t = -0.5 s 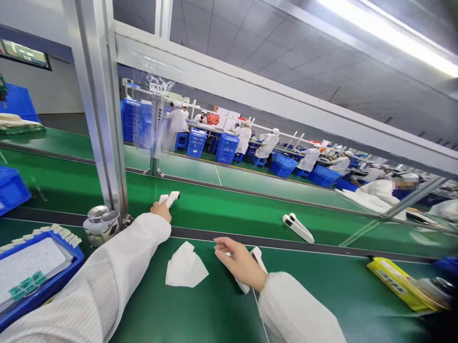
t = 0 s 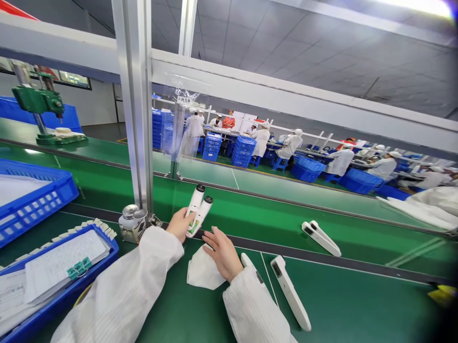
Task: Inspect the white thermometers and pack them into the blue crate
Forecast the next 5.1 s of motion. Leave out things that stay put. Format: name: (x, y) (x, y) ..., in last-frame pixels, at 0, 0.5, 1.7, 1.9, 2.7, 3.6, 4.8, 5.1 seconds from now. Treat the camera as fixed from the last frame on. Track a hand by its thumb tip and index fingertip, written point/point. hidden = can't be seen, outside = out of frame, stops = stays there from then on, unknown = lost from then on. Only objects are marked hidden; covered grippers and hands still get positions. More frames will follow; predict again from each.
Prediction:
white infrared thermometer: (194, 205) (199, 262) (196, 281) (201, 281) (190, 295) stops
white infrared thermometer: (200, 216) (239, 285) (223, 286) (224, 288) (218, 303) stops
left hand: (198, 210)/(198, 211) (205, 275)/(204, 258) (198, 278)/(207, 282) (200, 287)/(212, 282) (188, 262)/(205, 286) (188, 263)/(207, 283) (189, 265)/(199, 266) (190, 266)/(201, 264)
right hand: (215, 226)/(208, 226) (246, 260)/(236, 253) (210, 297)/(211, 282) (211, 302)/(213, 284) (229, 274)/(208, 285) (223, 276)/(203, 277) (223, 277)/(207, 272) (220, 281)/(209, 269)

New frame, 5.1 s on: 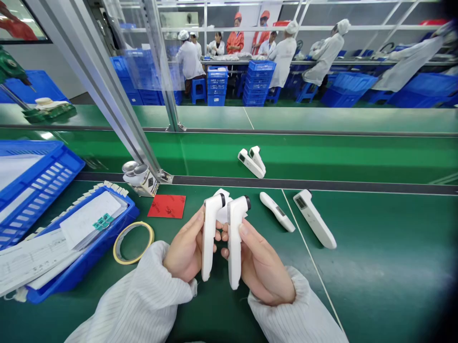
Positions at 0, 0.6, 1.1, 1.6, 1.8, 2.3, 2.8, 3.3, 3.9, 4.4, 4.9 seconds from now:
white infrared thermometer: (210, 234) (204, 237) (198, 235) (160, 234) (142, 243) (140, 249) (180, 252) (197, 268) (139, 278) (161, 282) (164, 281)
white infrared thermometer: (235, 240) (233, 240) (225, 241) (176, 234) (157, 248) (155, 253) (198, 259) (211, 287) (155, 289) (165, 320) (172, 314)
white infrared thermometer: (250, 164) (250, 164) (250, 164) (250, 164) (232, 164) (211, 164) (237, 230) hidden hidden hidden hidden
white infrared thermometer: (258, 159) (258, 159) (258, 159) (258, 159) (239, 158) (217, 157) (250, 224) stops
red rectangular card: (167, 206) (167, 206) (167, 206) (167, 206) (167, 206) (167, 206) (167, 206) (167, 206) (185, 190) (191, 233) (193, 228)
left hand: (205, 210)/(218, 208) (199, 206)/(215, 225) (217, 226)/(212, 220) (173, 220)/(176, 211) (152, 225)/(162, 213) (153, 235)/(160, 216) (204, 238)/(200, 230) (222, 266)/(214, 251) (160, 265)/(165, 248) (184, 270)/(183, 255) (187, 269)/(183, 259)
right hand: (239, 221)/(226, 211) (236, 222)/(222, 226) (231, 223)/(217, 218) (206, 175)/(208, 167) unknown

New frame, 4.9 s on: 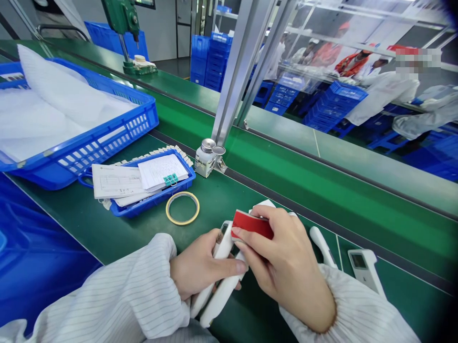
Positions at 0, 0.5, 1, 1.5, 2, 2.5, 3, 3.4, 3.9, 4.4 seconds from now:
white infrared thermometer: (219, 259) (223, 258) (220, 257) (222, 262) (226, 255) (244, 234) (258, 234) stops
white infrared thermometer: (224, 292) (228, 289) (233, 281) (226, 298) (233, 288) (260, 250) (298, 254) (280, 252) (292, 256) (300, 255)
red rectangular card: (252, 227) (253, 227) (311, 229) (254, 236) (248, 200) stops
left hand: (252, 264)/(237, 249) (258, 265)/(239, 248) (254, 265)/(240, 251) (257, 270)/(243, 252) (260, 271)/(245, 251) (275, 244)/(260, 224) (249, 198)/(274, 219) (244, 196)/(270, 224) (263, 207)/(267, 225) (254, 205)/(277, 224)
right hand: (244, 239)/(234, 237) (244, 237)/(236, 237) (297, 238)/(282, 228) (258, 237)/(247, 235) (240, 223)/(230, 207) (306, 227)/(273, 214) (318, 239)/(295, 227) (292, 236)/(275, 231) (308, 241)/(291, 229) (333, 242)/(301, 235)

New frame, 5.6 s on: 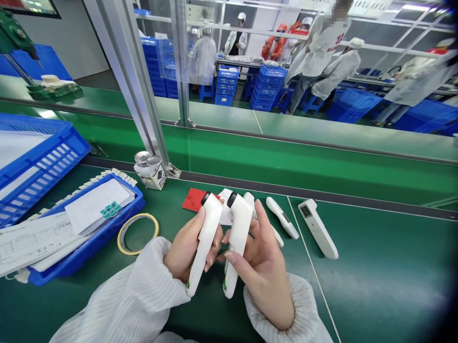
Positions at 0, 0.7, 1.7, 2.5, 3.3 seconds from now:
white infrared thermometer: (205, 240) (212, 232) (219, 251) (213, 238) (198, 213)
white infrared thermometer: (237, 242) (243, 238) (264, 264) (262, 259) (238, 247)
left hand: (206, 204)/(220, 240) (211, 212)/(221, 215) (229, 235)/(219, 207) (222, 226)/(215, 204) (181, 202)/(182, 191)
right hand: (228, 247)/(258, 199) (247, 217)/(237, 208) (266, 231)/(249, 253) (270, 228)/(250, 216) (255, 246)/(251, 233)

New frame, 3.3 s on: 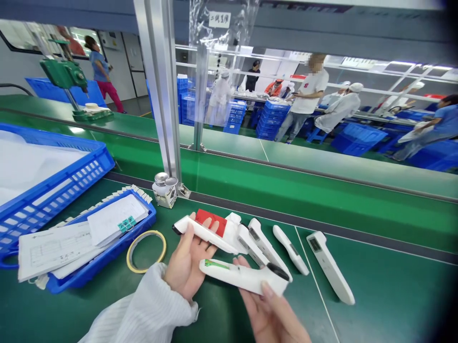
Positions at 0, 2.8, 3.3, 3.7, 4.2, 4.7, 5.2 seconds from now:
white infrared thermometer: hidden (264, 257) (248, 241) (232, 274) (230, 262) (235, 272) (218, 277)
white infrared thermometer: (269, 250) (269, 250) (256, 230) (250, 280) (256, 269) (261, 280) (252, 292)
left hand: (192, 222)/(192, 212) (250, 279)/(252, 268) (235, 261)/(239, 260) (228, 254)/(235, 244) (234, 272)/(243, 262) (239, 284)/(249, 272) (217, 240)/(233, 266)
right hand: (263, 277)/(259, 263) outside (245, 247)/(248, 243) (246, 258)/(233, 249) (244, 280)/(239, 261) (249, 294)/(243, 266) (267, 263)/(242, 258)

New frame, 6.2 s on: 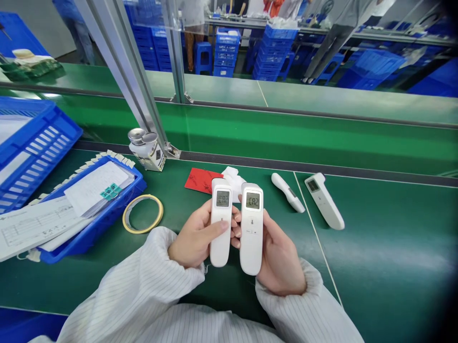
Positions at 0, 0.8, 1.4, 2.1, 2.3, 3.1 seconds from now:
white infrared thermometer: (251, 229) (253, 233) stops
left hand: (234, 220)/(237, 211) (206, 196)/(240, 216) stops
right hand: (262, 207)/(239, 216) (264, 207)/(245, 219) (262, 212)/(247, 222) (264, 211)/(239, 219) (265, 212)/(244, 221) (261, 212)/(244, 223)

